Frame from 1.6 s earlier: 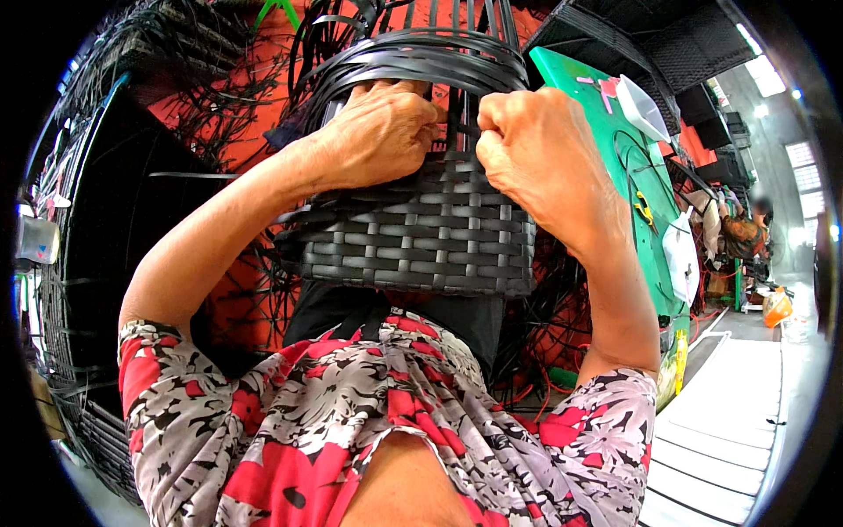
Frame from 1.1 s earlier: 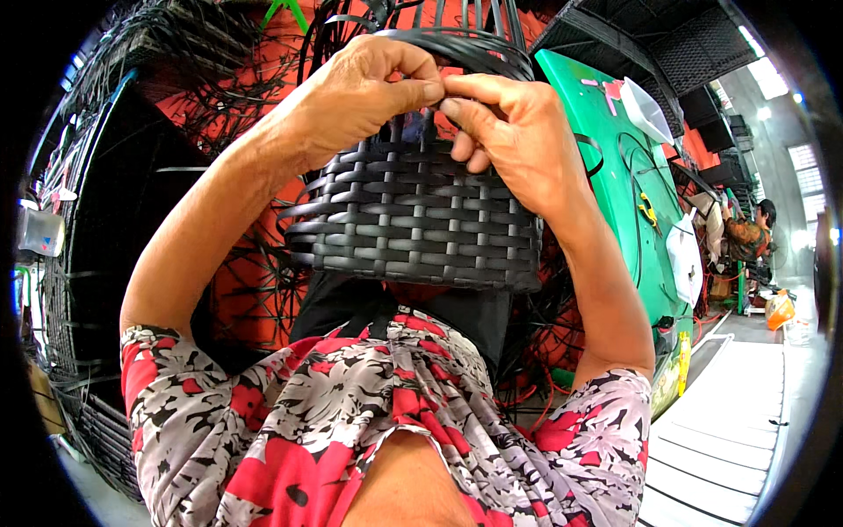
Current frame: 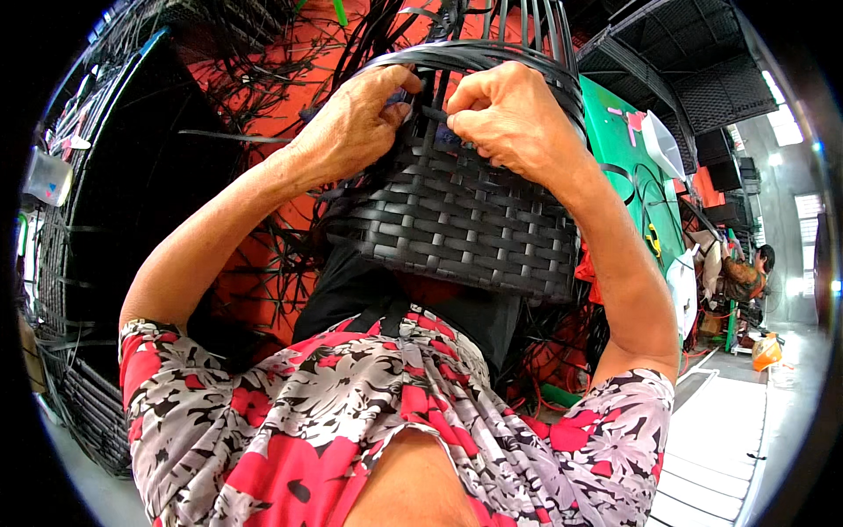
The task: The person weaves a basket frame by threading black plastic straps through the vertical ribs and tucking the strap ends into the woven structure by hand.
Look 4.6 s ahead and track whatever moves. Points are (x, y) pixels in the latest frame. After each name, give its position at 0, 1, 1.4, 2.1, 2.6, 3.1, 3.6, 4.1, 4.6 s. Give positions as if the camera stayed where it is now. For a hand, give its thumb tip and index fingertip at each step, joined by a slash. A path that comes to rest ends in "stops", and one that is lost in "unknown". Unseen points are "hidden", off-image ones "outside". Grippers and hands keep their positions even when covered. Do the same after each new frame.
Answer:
black woven basket frame: (454, 184) (457, 185) (460, 203) (460, 203) (493, 216) (500, 193) (510, 200) (506, 209) (506, 209)
black plastic strap: (435, 115) (428, 119) (435, 70) (491, 154) (475, 178) (447, 182) (474, 156) (495, 155) (477, 168)
left hand: (403, 107)/(414, 86) (397, 112)/(391, 100) (350, 49)/(370, 83) (456, 171)/(455, 189) (445, 169)/(455, 171) (192, 245)/(191, 248) (419, 179)/(413, 181) (267, 167)/(262, 163) (205, 238)/(204, 238)
right hand: (460, 115)/(455, 113) (433, 120)/(435, 109) (405, 89)/(396, 81) (456, 153)/(463, 146) (458, 159)/(465, 154) (686, 223)/(686, 198) (606, 222)/(617, 199) (729, 231)/(728, 210) (672, 226)/(701, 209)

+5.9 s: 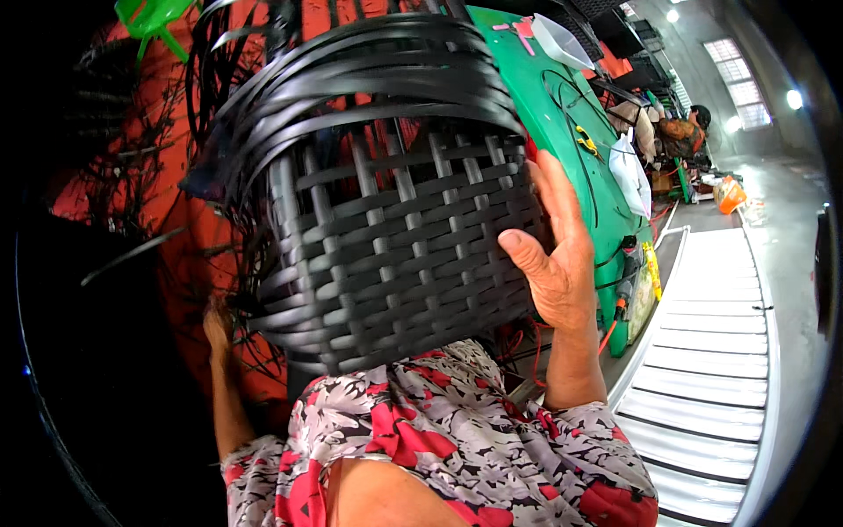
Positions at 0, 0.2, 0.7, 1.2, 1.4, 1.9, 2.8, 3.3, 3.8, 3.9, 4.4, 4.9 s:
black woven basket frame: (395, 204) (388, 198) (363, 175) (351, 159) (345, 163) (295, 157) (295, 157) (295, 157) (295, 157) (295, 157) (297, 169) (298, 195)
black plastic strap: (389, 162) (378, 153) (367, 137) (367, 137) hidden hidden hidden hidden hidden hidden hidden hidden
black plastic strap: hidden hidden hidden hidden hidden (422, 28) (475, 137) (416, 162) (471, 158) (531, 62) (493, 85) (432, 130)
left hand: (222, 296)/(221, 292) (242, 302)/(242, 299) (379, 265)/(318, 131) (318, 170)/(325, 141) (375, 115)/(399, 93) outside (387, 163)/(400, 134) (487, 281)/(481, 270) (514, 303)/(529, 284) (506, 336)/(530, 309) (324, 140)/(336, 109) (352, 146)/(340, 98)
right hand: (498, 232)/(542, 152) (491, 228)/(548, 142) (406, 246)/(448, 116) (464, 183)/(483, 144) (471, 183)/(476, 158) (467, 59)/(448, 50) (580, 137)/(564, 124) (395, 134)/(418, 108) (436, 98)/(444, 95) (549, 84)/(536, 78) (649, 163)/(635, 147) (461, 136)/(438, 134)

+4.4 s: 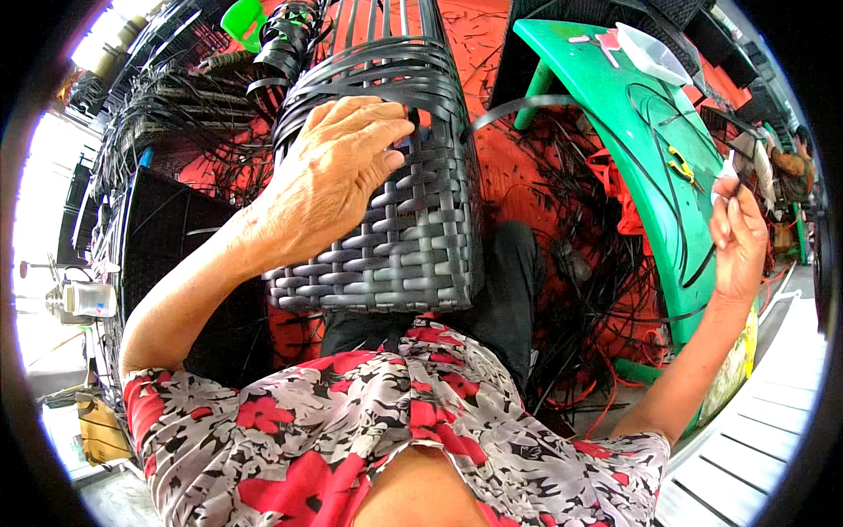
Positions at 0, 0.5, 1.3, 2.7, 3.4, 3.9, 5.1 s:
black woven basket frame: (382, 178) (381, 202) (389, 201) (392, 192) (388, 194) (408, 189) (402, 195)
black plastic strap: (580, 104) (494, 150) (484, 156) (440, 133) (400, 102) (400, 138) (361, 149)
left hand: (391, 155)/(405, 127) (421, 162)/(412, 115) (420, 156)/(421, 125) (391, 153)/(404, 130) (401, 101)/(395, 119) (385, 135)/(392, 116) (350, 156)/(350, 146)
right hand: (739, 199)/(726, 179) (521, 158)/(504, 155) (507, 163)/(493, 157) (464, 115)/(474, 116) (413, 110)/(407, 98) (418, 134)/(416, 123) (357, 137)/(365, 130)

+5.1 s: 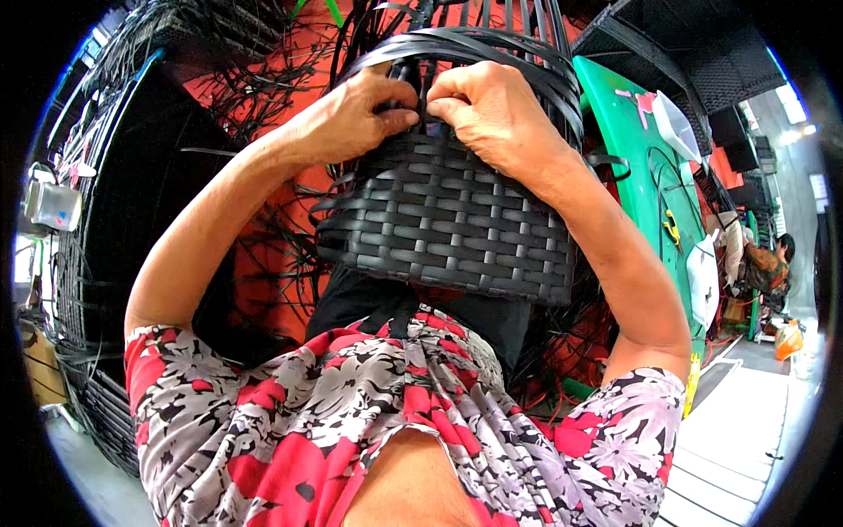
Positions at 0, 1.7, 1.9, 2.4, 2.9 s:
black woven basket frame: (454, 178) (495, 191) stops
black plastic strap: (424, 119) (435, 161) (481, 156) (502, 155) (500, 153)
left hand: (407, 120)/(407, 110) (223, 240)/(216, 241) (249, 179)/(249, 173) (344, 160)/(342, 162) (281, 200)/(280, 200)
right hand: (433, 106)/(437, 101) (669, 195)/(673, 156) (701, 273)/(710, 253) (662, 225)/(670, 205) (651, 209)/(654, 195)

